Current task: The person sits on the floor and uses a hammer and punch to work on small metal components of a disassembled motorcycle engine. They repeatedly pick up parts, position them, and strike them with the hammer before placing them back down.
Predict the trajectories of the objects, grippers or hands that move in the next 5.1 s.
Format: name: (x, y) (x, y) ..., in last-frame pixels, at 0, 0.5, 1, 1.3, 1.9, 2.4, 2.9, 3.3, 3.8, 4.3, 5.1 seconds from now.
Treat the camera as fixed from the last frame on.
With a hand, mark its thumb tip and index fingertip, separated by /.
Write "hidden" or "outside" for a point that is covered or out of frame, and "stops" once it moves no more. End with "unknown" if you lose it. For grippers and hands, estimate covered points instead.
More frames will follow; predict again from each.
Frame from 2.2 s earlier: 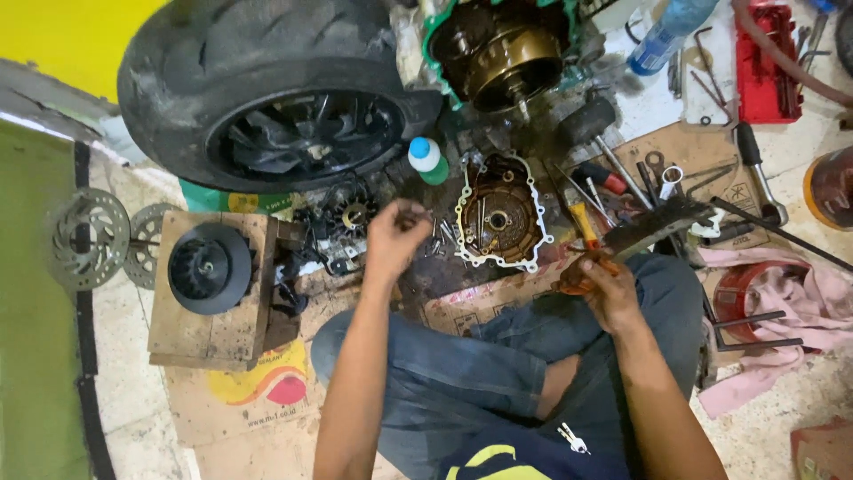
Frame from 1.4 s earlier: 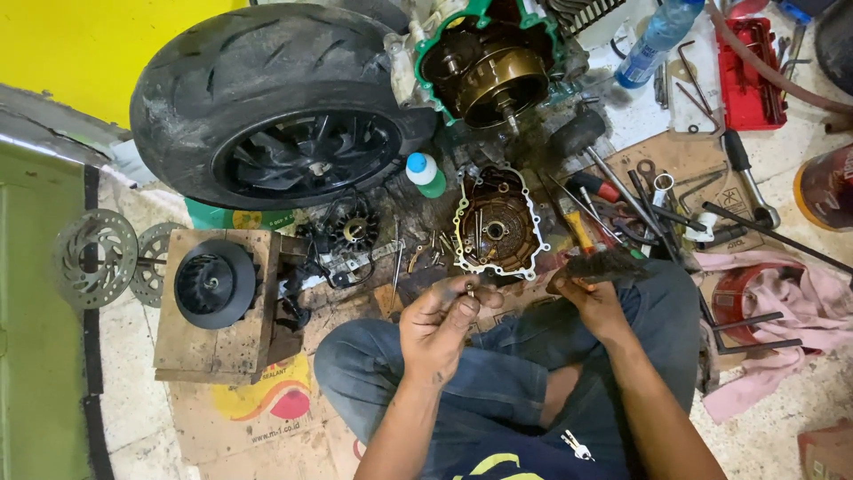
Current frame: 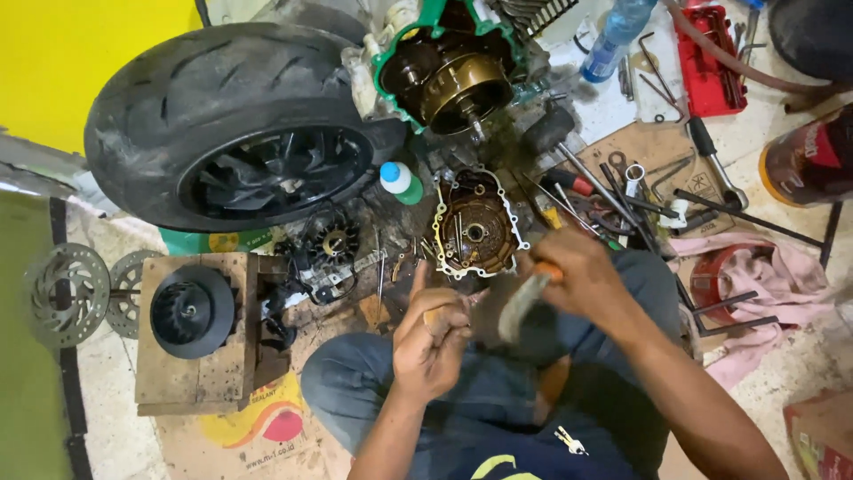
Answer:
wire brush with orange handle: (525, 299) (542, 299) (546, 277) (537, 305) (537, 301) (534, 283) (533, 298) (540, 301) (533, 303) (538, 302) (555, 295)
small metal bolt: (465, 305) (470, 315) (472, 316) (472, 312) (468, 314) (476, 315) (472, 316) (470, 317) (468, 314) (472, 325) (455, 319)
right hand: (521, 263)/(539, 270) (544, 254)/(566, 264) (553, 242)/(575, 256) (548, 260)/(563, 267) (544, 268)/(561, 268) (555, 251)/(571, 259) (552, 269)/(556, 272) (552, 260)/(572, 267) (550, 264)/(563, 265) (539, 264)/(558, 266) (554, 271)/(568, 270)

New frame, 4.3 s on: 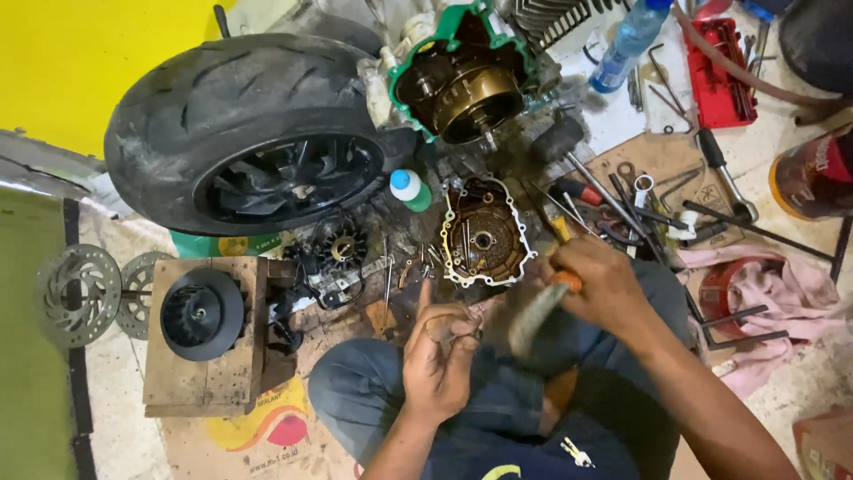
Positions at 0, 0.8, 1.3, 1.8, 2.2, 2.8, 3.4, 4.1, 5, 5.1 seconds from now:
wire brush with orange handle: (540, 307) (556, 300) (530, 277) (611, 235) (632, 258) (625, 248) (623, 247) (618, 250) (586, 268) (578, 264)
small metal bolt: (475, 328) (458, 323) (459, 320) hidden hidden hidden hidden hidden hidden hidden
small metal bolt: hidden hidden hidden hidden hidden hidden hidden (414, 270) (468, 322) (469, 323)
left hand: (476, 332)/(470, 331) (459, 327)/(465, 323) (446, 331)/(459, 326) (441, 276)/(433, 279) (477, 243)/(465, 236) (409, 269)/(412, 268) (410, 266)/(412, 280) (437, 271)/(431, 251) (480, 324)/(484, 303) (481, 326)/(486, 311)
right hand: (541, 269)/(560, 271) (556, 276)/(570, 275) (551, 250)/(567, 255) (561, 257)/(568, 261) (571, 272)/(576, 286) (575, 266)/(572, 277) (569, 267)/(569, 276) (556, 279)/(558, 283) (488, 324)/(478, 318) (489, 326)/(482, 317)

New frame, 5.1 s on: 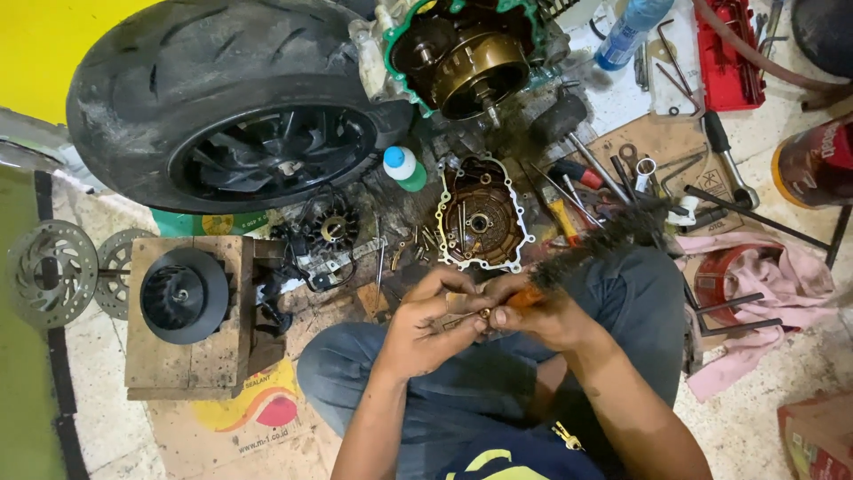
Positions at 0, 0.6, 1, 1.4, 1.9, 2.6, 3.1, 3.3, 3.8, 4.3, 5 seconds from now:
wire brush with orange handle: (586, 256) (546, 275) (550, 274) (555, 273) (537, 260) (528, 303) (550, 280) (542, 253) (538, 265) (540, 284) (553, 266)
small metal bolt: (469, 316) (481, 303) (483, 308) (475, 305) (471, 308) (467, 309) (467, 302) (474, 313) (473, 309) (471, 294) (473, 301)
left hand: (482, 320)/(487, 304) (484, 303)/(480, 296) (478, 314)/(480, 301) (473, 308)/(475, 296) (467, 306)/(464, 305) (459, 306)/(459, 306) (464, 303)/(465, 296) (472, 314)/(469, 309) (474, 311)/(472, 301) (469, 305)/(470, 294) (457, 309)/(460, 296)
right hand: (489, 319)/(483, 309) (549, 290)/(547, 274) (558, 250)/(573, 247) (576, 252)/(584, 241) (562, 231)/(573, 235) (549, 253)/(557, 256) (565, 234)/(585, 251) (573, 227)/(581, 228) (568, 238)/(574, 236) (556, 249)/(565, 253) (582, 248)/(588, 238)

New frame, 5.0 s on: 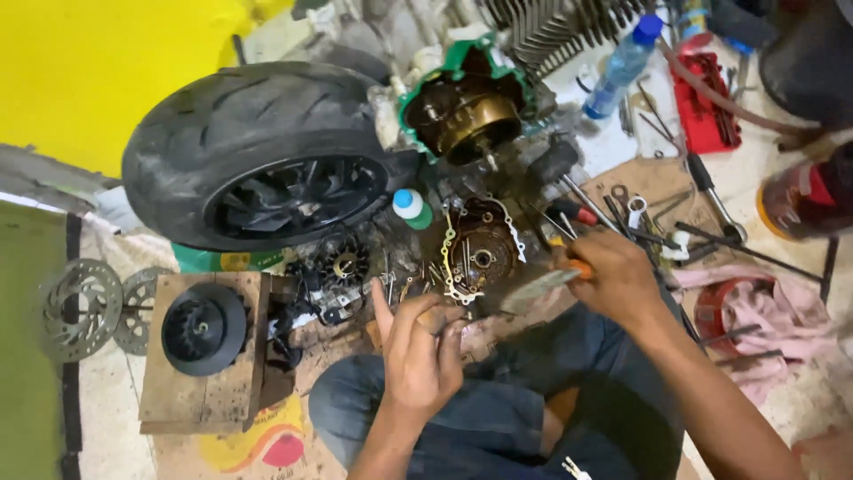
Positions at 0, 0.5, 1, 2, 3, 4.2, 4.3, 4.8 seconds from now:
wire brush with orange handle: (542, 285) (541, 295) (535, 312) (612, 271) (615, 261) (568, 283) (572, 286) (554, 290)
small metal bolt: (468, 316) (481, 334) (471, 317) hidden hidden hidden hidden hidden
left hand: (454, 324)/(456, 312) (475, 334)/(470, 330) (471, 326)/(475, 316) (467, 253)/(453, 255) (419, 261)/(420, 256) (480, 316)/(478, 299) (487, 324)/(486, 301) (498, 330)/(499, 311)
right hand: (568, 268)/(573, 258) (553, 259)/(565, 269) (544, 269)/(561, 280) (556, 276)/(567, 290) (564, 269)/(571, 280) (567, 281)/(569, 278) (580, 280)/(581, 272) (547, 259)/(572, 267)

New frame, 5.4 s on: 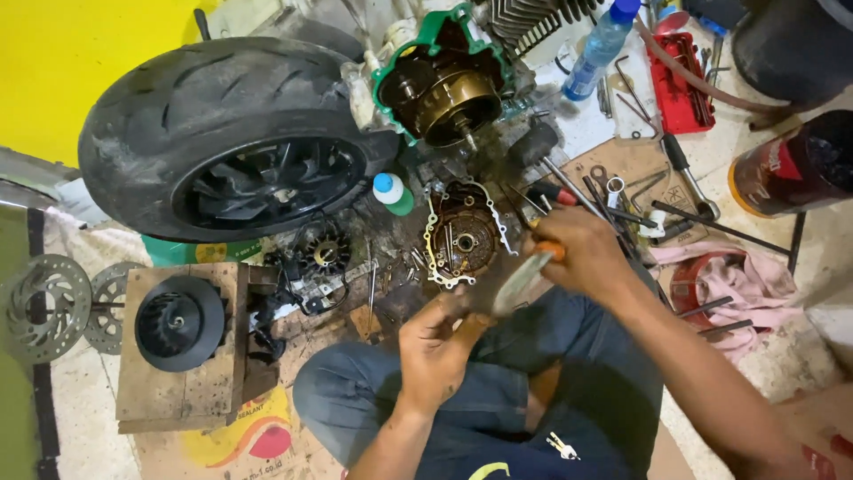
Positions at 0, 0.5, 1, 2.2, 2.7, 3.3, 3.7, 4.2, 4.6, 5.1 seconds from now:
wire brush with orange handle: (522, 276) (535, 242) (529, 287) (539, 248) (527, 284) (528, 272) (520, 266) (535, 265) (526, 288) (534, 255)
small metal bolt: (477, 305) (464, 297) (462, 314) (467, 306) (461, 310) (459, 306) (462, 314) (457, 299) (463, 328) (468, 319)
left hand: (482, 319)/(483, 313) (468, 317)/(460, 305) (471, 324)/(463, 313) (476, 323)/(460, 317) (469, 328)/(461, 305) (462, 317)/(454, 312) (471, 318)/(455, 310) (463, 312)/(448, 309) (464, 330)/(459, 329) (470, 325)/(458, 326)
right hand: (535, 250)/(539, 249) (566, 224)/(565, 216) (542, 241)/(553, 243) (583, 234)/(577, 224) (549, 248)/(548, 244) (564, 240)/(566, 234) (556, 233)/(559, 236) (569, 231)/(569, 228) (550, 242)/(561, 243) (571, 224)/(586, 227)

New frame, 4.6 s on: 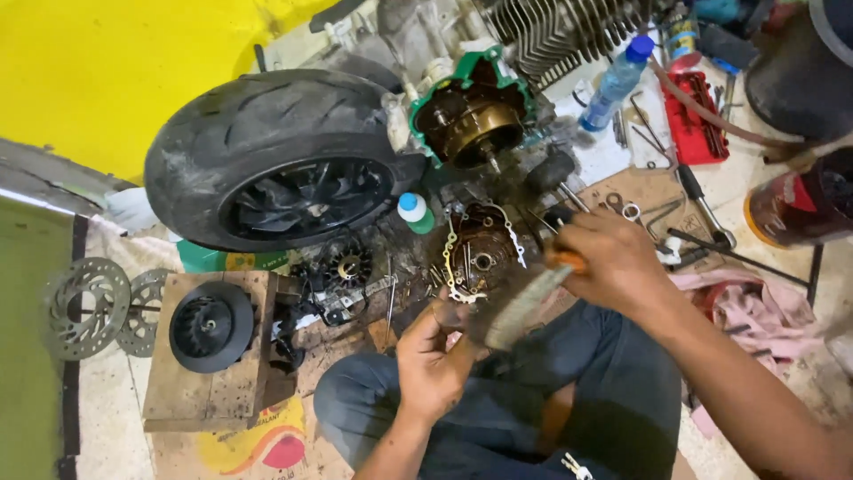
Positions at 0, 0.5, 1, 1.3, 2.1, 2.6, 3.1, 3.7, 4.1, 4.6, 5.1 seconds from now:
wire brush with orange handle: (532, 296) (540, 265) (570, 256) (571, 264) (534, 267) (596, 286) (595, 290) (589, 288) (590, 281) stops
small metal bolt: (473, 327) (478, 318) (465, 324) (458, 325) (449, 302) (465, 265) (475, 242) stops
left hand: (474, 331)/(469, 329) (480, 326)/(468, 326) (473, 341)/(462, 323) (468, 349)/(460, 325) (445, 314)/(446, 300) (476, 271)/(464, 268) (400, 289)/(402, 284) (418, 280)/(418, 289) (426, 277)/(422, 287) (431, 272)/(424, 285) (433, 275)/(425, 285)
right hand: (556, 254)/(565, 254) (574, 237)/(589, 240) (589, 264)/(586, 252) (572, 285)/(567, 272) (572, 240)/(584, 250) (562, 318)/(572, 331) (561, 325)/(568, 334) (559, 322)/(565, 327) (556, 315)/(563, 323) stops

